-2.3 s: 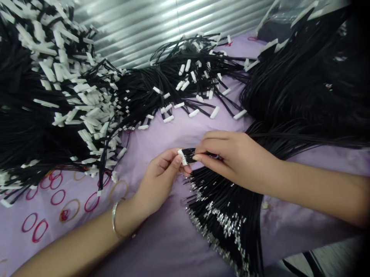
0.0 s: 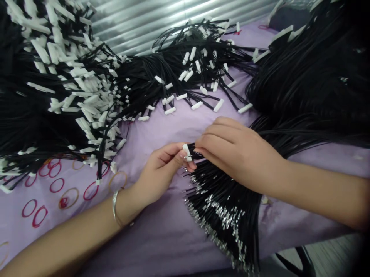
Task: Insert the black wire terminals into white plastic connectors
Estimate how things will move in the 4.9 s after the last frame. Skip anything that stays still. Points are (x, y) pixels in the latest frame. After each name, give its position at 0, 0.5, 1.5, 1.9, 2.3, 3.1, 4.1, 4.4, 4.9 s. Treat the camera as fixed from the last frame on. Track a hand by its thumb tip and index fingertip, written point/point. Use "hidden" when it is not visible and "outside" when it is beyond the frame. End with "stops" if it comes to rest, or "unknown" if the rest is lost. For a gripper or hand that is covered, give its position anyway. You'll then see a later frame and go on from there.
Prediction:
left hand: (190, 152)/(197, 158) (189, 150)/(195, 152) (188, 149)/(194, 157) (189, 149)/(193, 161) (189, 152)/(195, 159) (190, 154)/(198, 162) (189, 150)/(193, 155) (188, 147)/(189, 152) (189, 149)/(192, 156)
right hand: (198, 150)/(199, 151) (203, 147)/(203, 152) (202, 146)/(200, 151) (206, 148)/(204, 153) (204, 149)/(204, 153) (202, 151)/(205, 155) (203, 147)/(202, 142) (210, 142)/(212, 142) (201, 151)/(203, 155)

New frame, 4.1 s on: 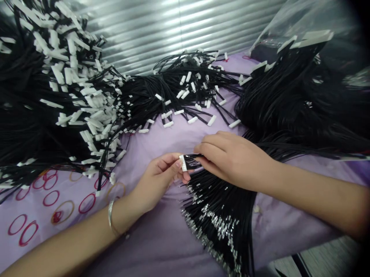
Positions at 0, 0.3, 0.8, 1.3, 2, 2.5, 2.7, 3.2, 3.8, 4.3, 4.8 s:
right hand: (199, 158)/(198, 154) (205, 154)/(206, 154) (197, 163)/(199, 166) (199, 164)/(201, 169) (195, 176)/(196, 169) (198, 164)/(197, 163) (197, 163)/(196, 163) (195, 159)/(195, 161) (195, 159)/(196, 160) (191, 157)/(192, 158) (190, 162)/(191, 163)

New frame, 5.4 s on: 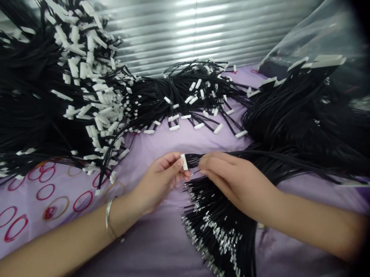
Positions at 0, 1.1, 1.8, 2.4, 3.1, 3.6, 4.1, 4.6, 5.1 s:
white connector with black wires: (184, 162) (187, 165) (187, 162) (185, 162) (188, 166) (186, 164) (188, 167) stops
left hand: (188, 160)/(189, 163) (192, 165)/(194, 164) (192, 162)/(194, 162) (188, 160)/(190, 162) (193, 165)/(195, 167) (192, 163)/(195, 166) (194, 165)/(196, 167) stops
right hand: (204, 171)/(200, 177) (203, 162)/(199, 164) (203, 166)/(199, 166) (203, 174)/(198, 177) (207, 165)/(204, 168) (204, 166)/(202, 169) (202, 169)/(199, 170) (206, 167)/(199, 166) (204, 167)/(198, 166)

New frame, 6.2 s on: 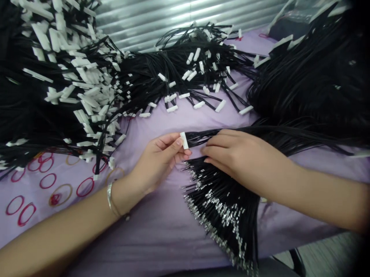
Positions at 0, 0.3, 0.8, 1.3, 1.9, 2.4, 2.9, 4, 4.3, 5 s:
white connector with black wires: (184, 141) (185, 140) (184, 142) (185, 146) (187, 147) (185, 144) (186, 145) (186, 147) (186, 146) (187, 150)
left hand: (189, 140)/(189, 142) (190, 139)/(189, 141) (190, 140)/(191, 140) (190, 144)/(192, 141) (193, 146)/(192, 145) (189, 143)/(190, 143) (189, 143)/(192, 143) (190, 144)/(191, 146) (191, 145)/(192, 145) (192, 148)/(189, 144)
right hand: (207, 157)/(205, 159) (208, 159)/(211, 164) (205, 146)/(200, 150) (209, 143)/(208, 152) (205, 148)/(204, 153) (209, 145)/(204, 147) (206, 148)/(206, 149) (204, 145)/(204, 146) (203, 144)/(202, 147) (280, 108)/(262, 113)

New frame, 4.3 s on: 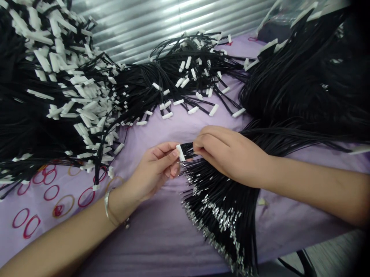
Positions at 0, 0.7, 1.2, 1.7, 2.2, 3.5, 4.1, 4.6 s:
white connector with black wires: (180, 152) (182, 157) (191, 154) (208, 110) hidden hidden hidden hidden
bundle of long black cables with white connectors: (306, 73) (306, 73) (306, 73) (306, 73) (306, 73) outside outside (348, 80)
left hand: (185, 151)/(187, 151) (185, 155)/(183, 150) (190, 160)/(188, 148) unknown
right hand: (196, 150)/(196, 153) (266, 112)/(251, 117) (310, 98)/(290, 99) unknown

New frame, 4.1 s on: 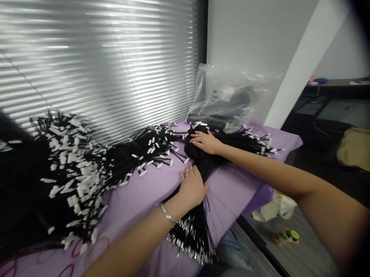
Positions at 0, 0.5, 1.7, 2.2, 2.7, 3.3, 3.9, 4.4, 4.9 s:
bundle of long black cables with white connectors: (228, 142) (218, 142) (215, 141) (214, 140) (217, 144) stops
bundle of black wires with metal terminals: (194, 204) (194, 204) (194, 204) (194, 204) (194, 204) (189, 207) (189, 206) (186, 209) (184, 204)
short black cable with white connector: hidden hidden hidden hidden hidden hidden hidden (140, 158) (131, 156)
left hand: (205, 183)/(194, 167) (199, 186)/(194, 170) (196, 143)/(179, 135) (206, 148)/(198, 126) (204, 138)/(193, 122) (202, 194)/(191, 171) (171, 219)/(175, 187) (144, 170)/(146, 163) (130, 169)/(133, 169)
right hand: (193, 148)/(190, 143) (240, 153)/(240, 146) unknown

